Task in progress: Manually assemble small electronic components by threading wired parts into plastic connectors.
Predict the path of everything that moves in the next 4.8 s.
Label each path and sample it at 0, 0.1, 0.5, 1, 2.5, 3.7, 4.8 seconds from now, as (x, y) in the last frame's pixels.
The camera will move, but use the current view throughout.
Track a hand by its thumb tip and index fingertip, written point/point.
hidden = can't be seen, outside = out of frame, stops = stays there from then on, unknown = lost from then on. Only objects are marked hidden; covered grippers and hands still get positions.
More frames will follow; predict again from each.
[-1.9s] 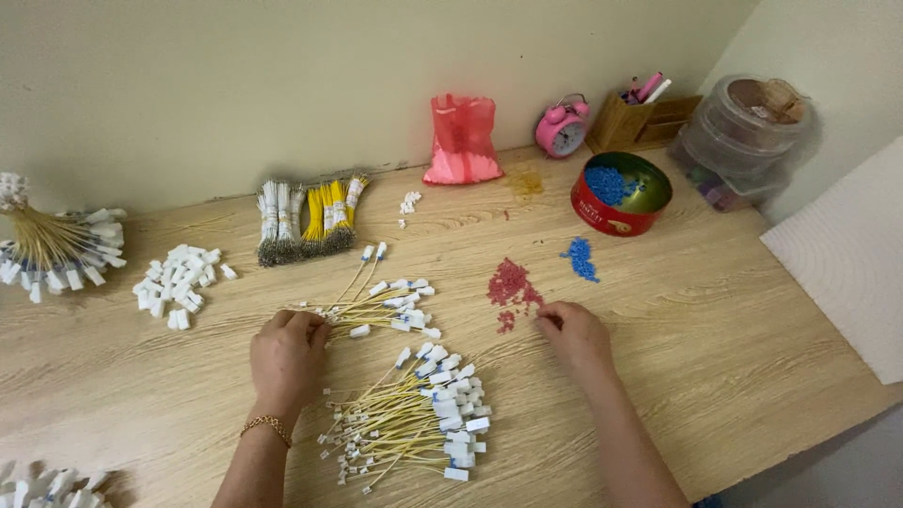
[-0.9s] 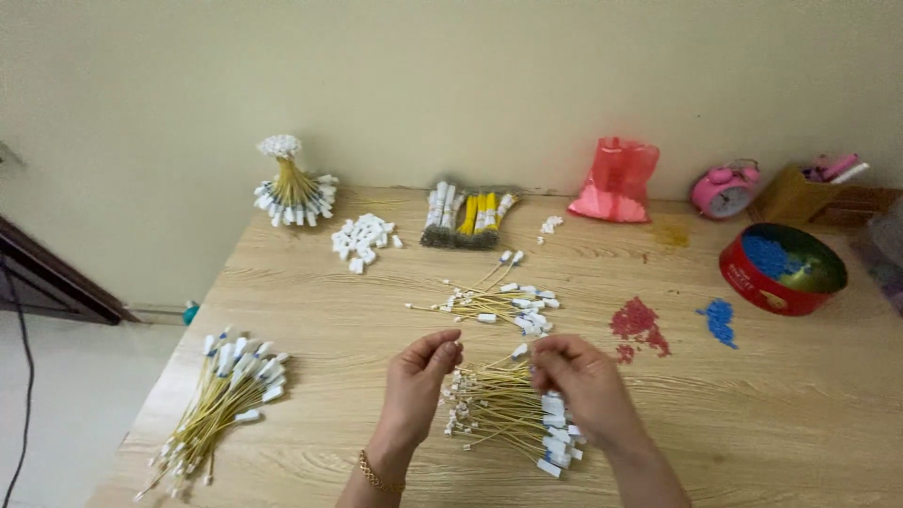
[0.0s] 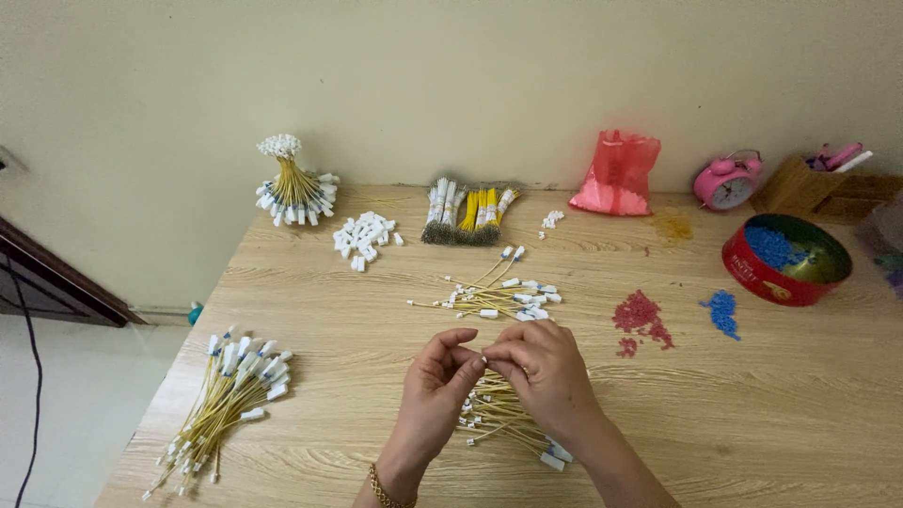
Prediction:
yellow wire with white connectors: hidden hidden hidden hidden (495, 306) (514, 351) (508, 359)
left hand: (477, 362)/(473, 336) (478, 364)/(475, 336) (479, 366)/(477, 337) (469, 371)/(472, 338) (460, 304)/(453, 299) (461, 326)/(463, 312) (465, 348)/(467, 329)
right hand: (492, 364)/(490, 354) (490, 369)/(488, 357) (488, 370)/(488, 364) (487, 371)/(482, 366) (640, 357)/(640, 350) (480, 340)/(480, 328) (478, 351)/(473, 343)

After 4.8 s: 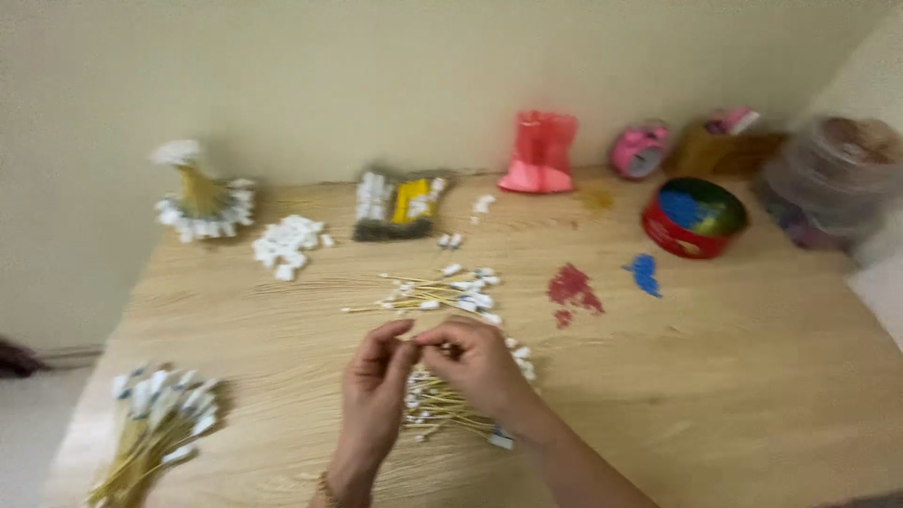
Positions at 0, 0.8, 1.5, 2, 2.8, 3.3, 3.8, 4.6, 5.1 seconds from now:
yellow wire with white connectors: (388, 308) (388, 308) (406, 312) (412, 320) (457, 333) (456, 351) (465, 358) hidden hidden
left hand: (415, 348)/(415, 328) (364, 323)/(353, 306) (361, 318)/(356, 317) (368, 328)/(372, 314) (413, 346)/(409, 325) (422, 355)/(418, 333) (415, 357)/(412, 330) (374, 310)/(372, 301) (402, 294)/(398, 284)
right hand: (427, 349)/(421, 342) (572, 339)/(581, 339) (559, 329)/(566, 325) (527, 313)/(534, 313) (439, 349)/(433, 339) (430, 355)/(435, 343) (441, 360)/(432, 355) (584, 323)/(592, 320) (587, 327)/(599, 330)

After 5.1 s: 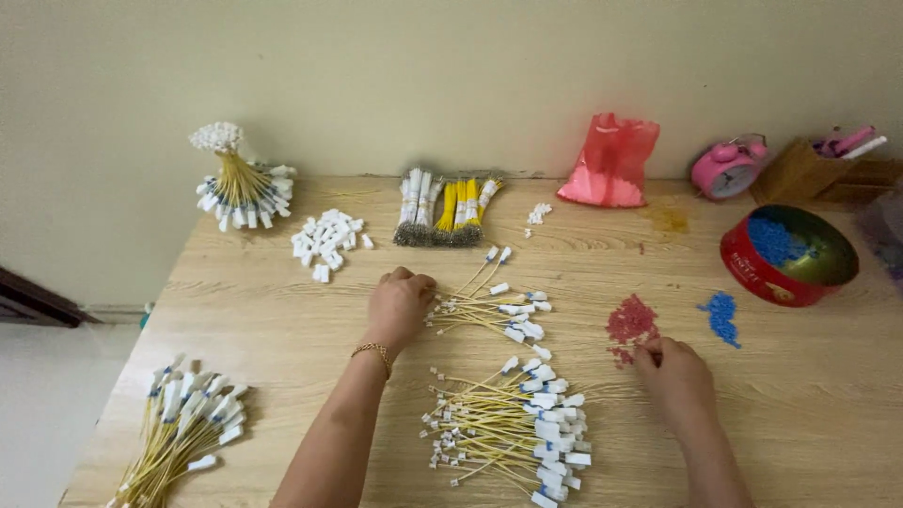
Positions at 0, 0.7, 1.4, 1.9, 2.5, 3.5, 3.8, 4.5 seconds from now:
yellow wire with white connectors: (476, 301) (491, 298) (487, 329) (509, 385) (513, 395) hidden hidden hidden
yellow wire with white connectors: hidden hidden hidden hidden hidden hidden (470, 296) (490, 299)
left hand: (433, 297)/(429, 285) (457, 293)/(452, 290) (436, 329)/(447, 334) (468, 381)/(483, 385) (468, 385)/(480, 393) (417, 358)/(416, 356) (420, 299)/(418, 288) (455, 292)/(448, 292)
right hand: (637, 352)/(649, 355) (654, 346)/(649, 339) (602, 327)/(597, 318) (485, 391)/(480, 375) (480, 398)/(474, 390) (548, 346)/(560, 342) (550, 346)/(561, 346) (575, 339)/(577, 337)

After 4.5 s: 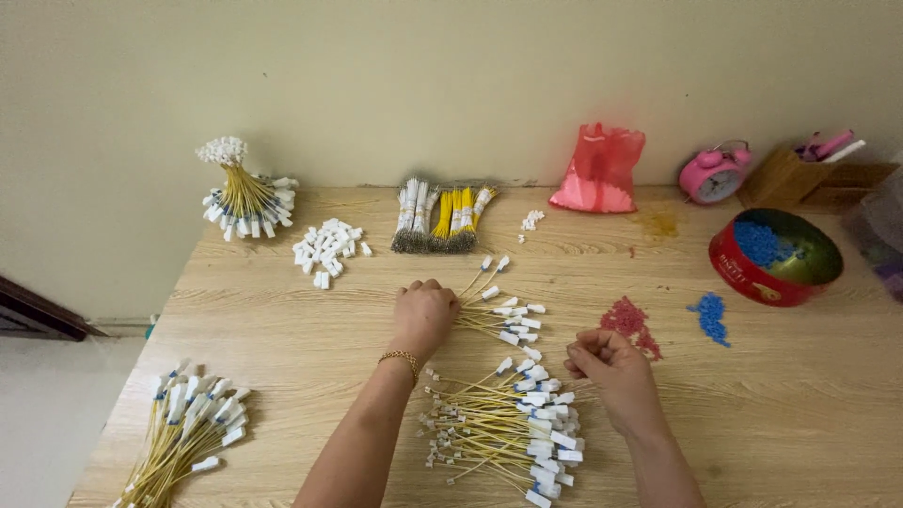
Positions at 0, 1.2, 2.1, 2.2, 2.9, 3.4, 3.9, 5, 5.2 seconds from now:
yellow wire with white connectors: (490, 309) (486, 343) (492, 390) (494, 392) (511, 402) hidden hidden hidden hidden
yellow wire with white connectors: hidden hidden hidden hidden hidden hidden (457, 312) (481, 350) (481, 359)
left hand: (455, 302)/(449, 303) (443, 321)/(453, 319) (449, 366)/(449, 354) (450, 370)/(448, 359) (456, 382)/(452, 366) (423, 384)/(425, 378) (408, 313)/(409, 297) (438, 353)/(447, 344) (436, 361)/(446, 355)
right hand: (574, 348)/(576, 346) (495, 360)/(488, 347) (463, 390)/(461, 378) (465, 391)/(463, 382) (478, 396)/(470, 384) (598, 369)/(597, 359) (596, 354)/(604, 350) (503, 353)/(489, 352) (487, 371)/(475, 363)

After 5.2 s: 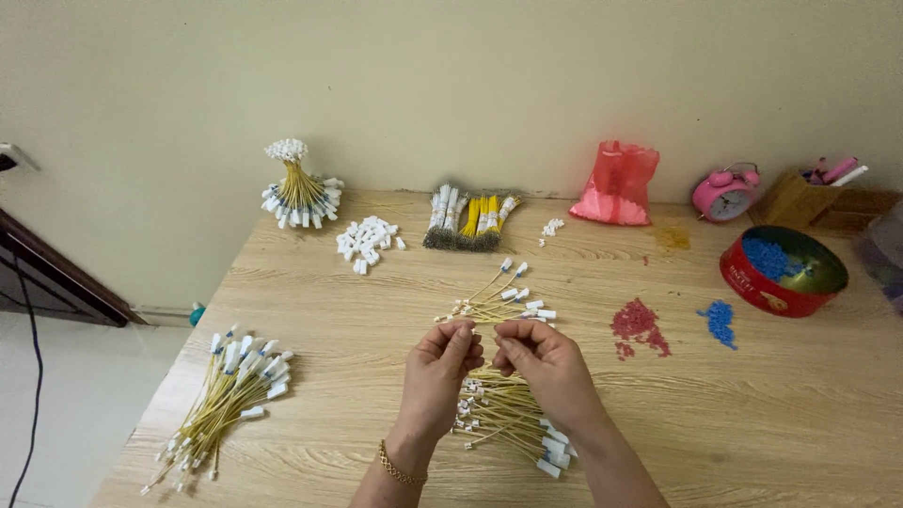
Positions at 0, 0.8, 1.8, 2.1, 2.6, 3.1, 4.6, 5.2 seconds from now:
yellow wire with white connectors: (504, 332) (522, 357) (521, 361) (516, 361) hidden hidden hidden hidden
yellow wire with white connectors: hidden hidden hidden hidden hidden (494, 315) (507, 338) (519, 354)
left hand: (463, 331)/(472, 327) (477, 344)/(483, 334) (472, 350)/(470, 330) (471, 351)/(472, 335) (448, 338)/(448, 332) (460, 306)/(459, 302) (463, 340)/(464, 336) (473, 347)/(473, 332)
right hand: (508, 340)/(498, 334) (494, 349)/(493, 340) (502, 357)/(494, 351) (495, 354)/(488, 345) (623, 360)/(631, 356) (615, 360)/(624, 361) (576, 342)/(575, 338) (494, 351)/(492, 341)

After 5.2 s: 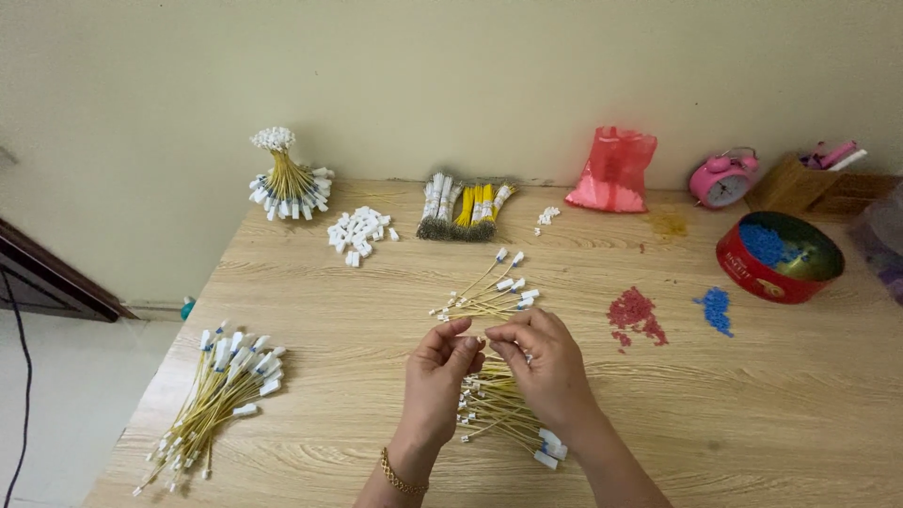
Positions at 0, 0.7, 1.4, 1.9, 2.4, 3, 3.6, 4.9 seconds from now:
yellow wire with white connectors: (519, 347) (524, 354) (495, 366) (509, 366) (512, 363) (505, 365) hidden hidden
left hand: (472, 340)/(472, 325) (478, 348)/(476, 328) (474, 343)/(474, 323) (482, 350)/(482, 328) (477, 350)/(477, 327) (458, 362)/(460, 346) (448, 309)/(445, 309) (444, 332)/(448, 322)
right hand: (494, 345)/(492, 334) (490, 349)/(492, 337) (496, 352)/(490, 345) (494, 356)/(493, 349) (492, 359)/(486, 353) (490, 360)/(487, 356) (653, 369)/(656, 361) (626, 327)/(622, 333)

